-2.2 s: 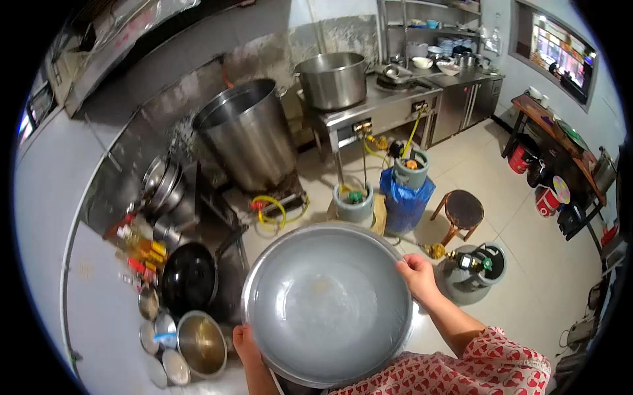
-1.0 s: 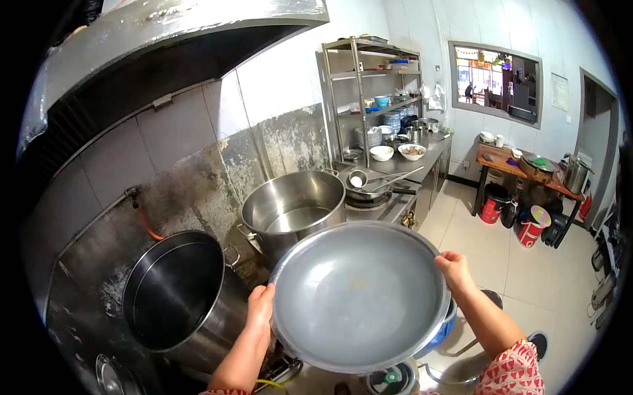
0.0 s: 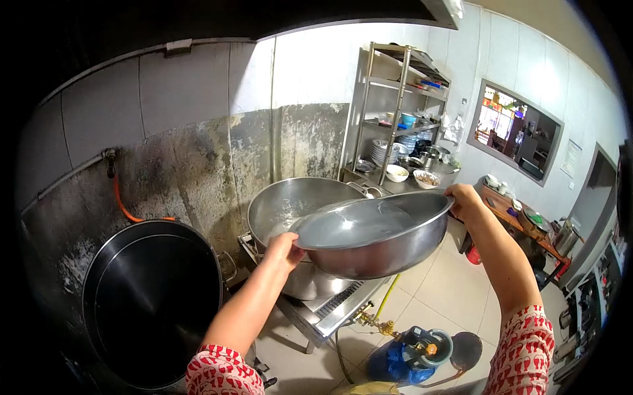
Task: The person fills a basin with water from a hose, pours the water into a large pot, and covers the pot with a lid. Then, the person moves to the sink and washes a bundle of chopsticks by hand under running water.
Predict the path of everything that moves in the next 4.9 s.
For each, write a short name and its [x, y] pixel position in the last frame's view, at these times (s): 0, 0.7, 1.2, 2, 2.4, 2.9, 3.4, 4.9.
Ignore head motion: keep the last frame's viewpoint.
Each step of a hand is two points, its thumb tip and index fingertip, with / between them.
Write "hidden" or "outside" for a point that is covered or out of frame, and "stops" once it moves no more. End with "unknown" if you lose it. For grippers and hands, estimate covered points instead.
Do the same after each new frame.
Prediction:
wide stainless steel basin: [373, 233] [360, 196] [332, 159] [439, 372] hidden hidden hidden hidden
left hand: [296, 234]/[296, 235] [321, 244]/[323, 243] [348, 223]/[349, 224] outside unknown
right hand: [446, 190]/[448, 192] [394, 132]/[396, 137] [303, 116]/[305, 113] [492, 372]/[491, 363] outside unknown

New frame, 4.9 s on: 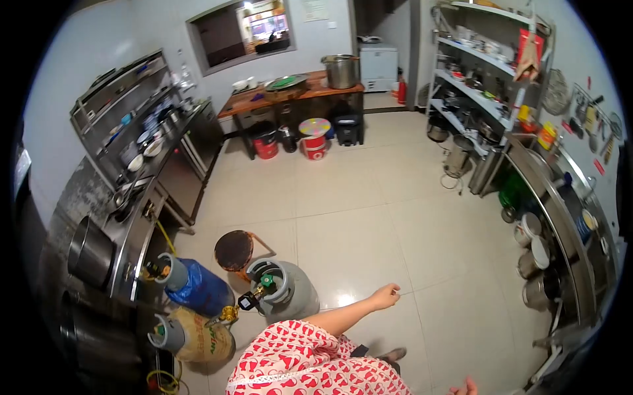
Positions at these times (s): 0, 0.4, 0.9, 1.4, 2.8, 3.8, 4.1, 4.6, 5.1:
large round steel pot lid: [286, 83] [286, 83] [286, 83] [286, 83] [286, 80] [286, 82] [271, 79] [193, 101] [117, 151]
green cloth: [284, 81] [284, 81] [284, 81] [284, 81] [281, 77] [280, 79] [266, 73] [190, 97] [111, 155]
left hand: [397, 296]/[397, 289] [333, 290]/[327, 289] [343, 253]/[337, 255] [343, 183]/[338, 184] [254, 134]/[251, 138] [240, 138]/[237, 142] [230, 150]/[229, 157] [205, 178]/[205, 185] [196, 211]/[199, 219]
right hand: [461, 389]/[466, 383] [508, 271]/[505, 268] [466, 223]/[463, 221] [455, 216]/[456, 218] [286, 77]/[283, 75] [284, 79]/[283, 77] [271, 75]/[270, 71] [195, 96]/[191, 94] [119, 142]/[111, 143]

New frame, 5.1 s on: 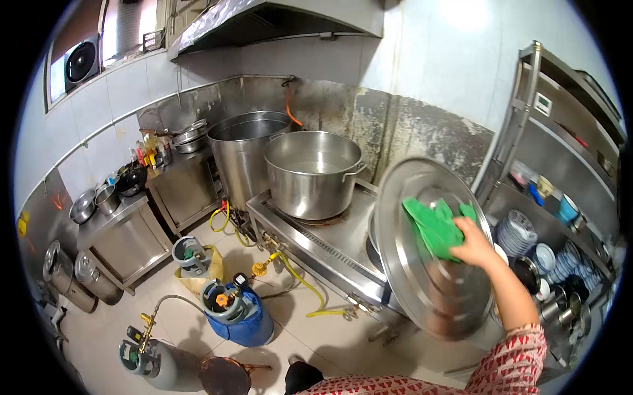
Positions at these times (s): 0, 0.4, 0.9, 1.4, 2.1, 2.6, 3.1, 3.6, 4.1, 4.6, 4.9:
large round steel pot lid: [433, 249] [330, 158] [306, 152] [310, 154] [310, 154] [310, 154] [310, 154] [310, 154] hidden hidden hidden
green cloth: [435, 225] [330, 145] [307, 146] [312, 146] [312, 146] [312, 146] [312, 146] [312, 146] hidden hidden hidden
left hand: [249, 381]/[243, 378] [236, 304]/[234, 304] [229, 274]/[228, 276] [231, 314]/[230, 316] outside unknown
right hand: [453, 251]/[454, 222] [334, 152]/[339, 139] [303, 147]/[310, 138] [290, 150]/[290, 140] [251, 355]/[246, 353] outside unknown

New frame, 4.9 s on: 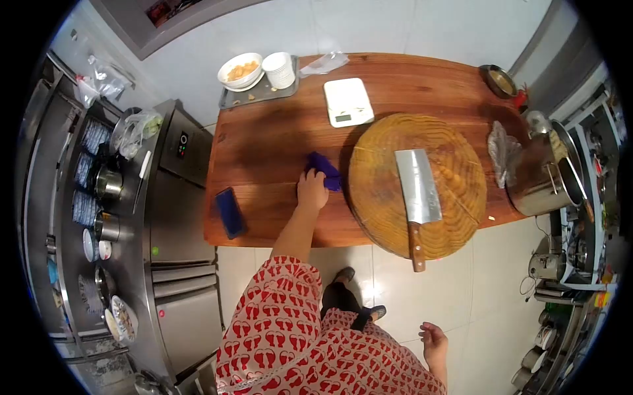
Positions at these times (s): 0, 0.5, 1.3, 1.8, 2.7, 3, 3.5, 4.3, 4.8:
purple cloth: [324, 171] [358, 257] [518, 318] [541, 369] [590, 308] [580, 324] [564, 364] hidden [567, 350]
left hand: [326, 190]/[323, 175] [358, 281]/[368, 274] [526, 327]/[531, 322] [550, 366]/[552, 367] [590, 315]/[593, 314] [582, 332]/[584, 331] unknown
right hand: [425, 333]/[424, 327] [448, 340]/[447, 333] [506, 379]/[506, 377] outside [549, 380]/[548, 379] [534, 393]/[532, 393] [541, 394]/[540, 393] outside unknown

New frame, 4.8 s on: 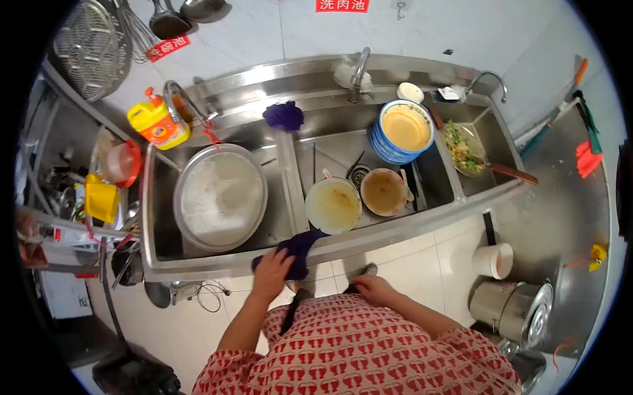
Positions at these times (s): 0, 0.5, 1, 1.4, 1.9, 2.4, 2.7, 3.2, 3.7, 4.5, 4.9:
purple cloth: [292, 253] [221, 222] [213, 181] [181, 134] [229, 218] stops
bundle of black chopsticks: [315, 163] [315, 163] [315, 163] [315, 163] [315, 163] [315, 163] [315, 163] [319, 146] [346, 158] [324, 141] [314, 138]
left hand: [286, 269]/[294, 257] [208, 217]/[207, 205] [137, 154]/[138, 144] [146, 80]/[151, 75] [173, 168]/[177, 164] [223, 212]/[228, 211] [233, 218]/[238, 217] [246, 208]/[251, 206] [328, 167]/[328, 159] [337, 152]/[336, 153] [328, 150]/[328, 152]
right hand: [361, 286]/[357, 281] [274, 239]/[270, 224] [187, 153]/[180, 156] [171, 110]/[160, 113] [236, 176]/[241, 172] [351, 163]/[356, 167] [320, 157]/[332, 155] [319, 141]/[321, 141] [374, 147]/[371, 141] [405, 170]/[411, 168] [407, 177]/[410, 178]

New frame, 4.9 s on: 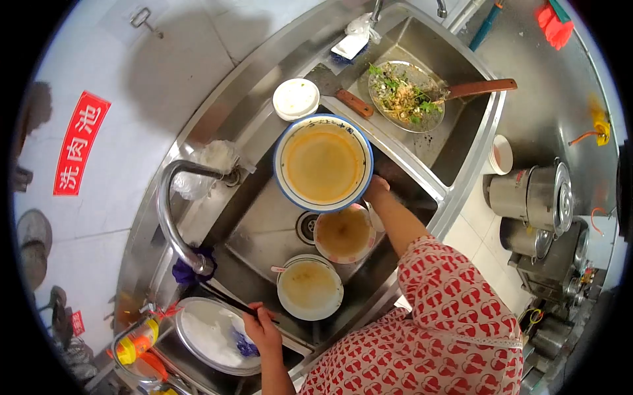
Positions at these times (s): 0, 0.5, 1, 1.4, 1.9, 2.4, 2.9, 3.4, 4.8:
bundle of black chopsticks: [237, 304] [235, 312] [227, 368] [216, 390] [218, 390] [217, 376] [221, 360] [215, 367] [166, 392]
left hand: [260, 309]/[261, 306] [260, 328]/[261, 318] [245, 386]/[241, 376] [212, 387]/[218, 389] [215, 384]/[220, 385] [212, 373]/[215, 370] [215, 357]/[217, 357] [205, 361]/[208, 360] [156, 391]/[159, 390]
right hand: [362, 189]/[366, 184] [381, 247]/[393, 255] [270, 386]/[264, 375] [211, 326]/[210, 321] [213, 270]/[215, 262] [216, 282]/[220, 275] [240, 295]/[247, 290] [241, 330]/[244, 324] outside/[188, 394]

